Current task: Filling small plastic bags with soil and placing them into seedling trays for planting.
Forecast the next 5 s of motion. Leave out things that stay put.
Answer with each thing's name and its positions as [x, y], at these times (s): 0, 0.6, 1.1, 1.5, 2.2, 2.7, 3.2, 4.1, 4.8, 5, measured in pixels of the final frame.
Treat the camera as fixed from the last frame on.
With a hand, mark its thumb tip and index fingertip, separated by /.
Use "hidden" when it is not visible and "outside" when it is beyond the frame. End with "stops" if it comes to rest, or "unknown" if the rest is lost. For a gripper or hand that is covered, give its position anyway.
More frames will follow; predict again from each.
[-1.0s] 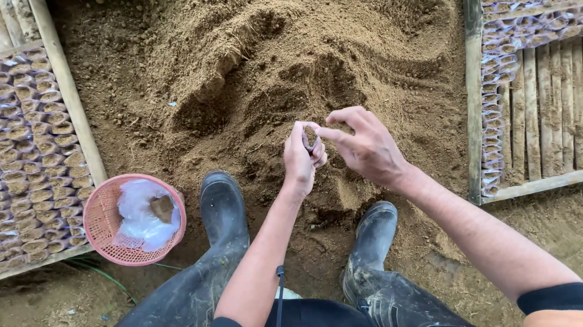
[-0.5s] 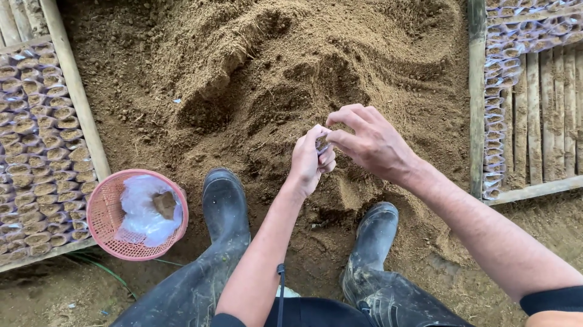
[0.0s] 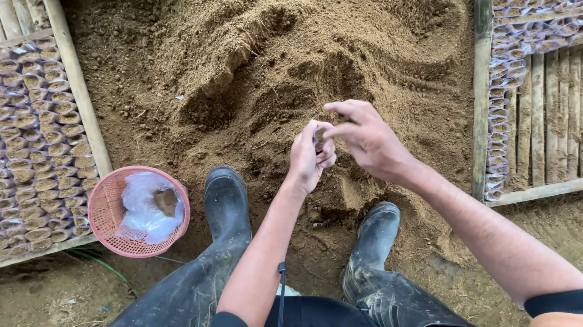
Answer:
small soil-filled plastic bag: [320, 141] [305, 134] [307, 134] [319, 138] [327, 143] [329, 138] [328, 139] [315, 131] [319, 131] [321, 132]
left hand: [314, 120]/[336, 129] [294, 116]/[313, 121] [295, 118]/[313, 123] [308, 121]/[327, 129] [315, 119]/[338, 136] [331, 118]/[340, 134] [327, 116]/[340, 127] [293, 112]/[322, 113] [290, 121]/[325, 114] [288, 128]/[328, 119]
right hand: [344, 133]/[322, 136] [341, 153]/[333, 145] [366, 118]/[355, 115] [352, 126]/[349, 105] [347, 135]/[323, 130] [341, 136]/[340, 133] [341, 134]/[332, 127] [340, 142]/[334, 120] [335, 137]/[329, 126] [330, 136]/[326, 124]

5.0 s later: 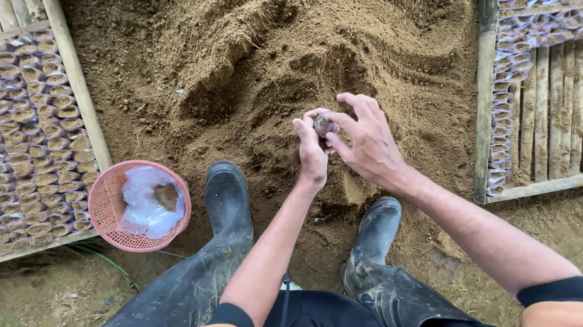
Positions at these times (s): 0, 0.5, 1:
small soil-filled plastic bag: [323, 127] [320, 133] [324, 140]
left hand: [290, 123]/[330, 114] [300, 115]/[326, 115] [313, 115]/[332, 125]
right hand: [332, 131]/[328, 118] [327, 142]/[328, 140] [331, 157]/[330, 152]

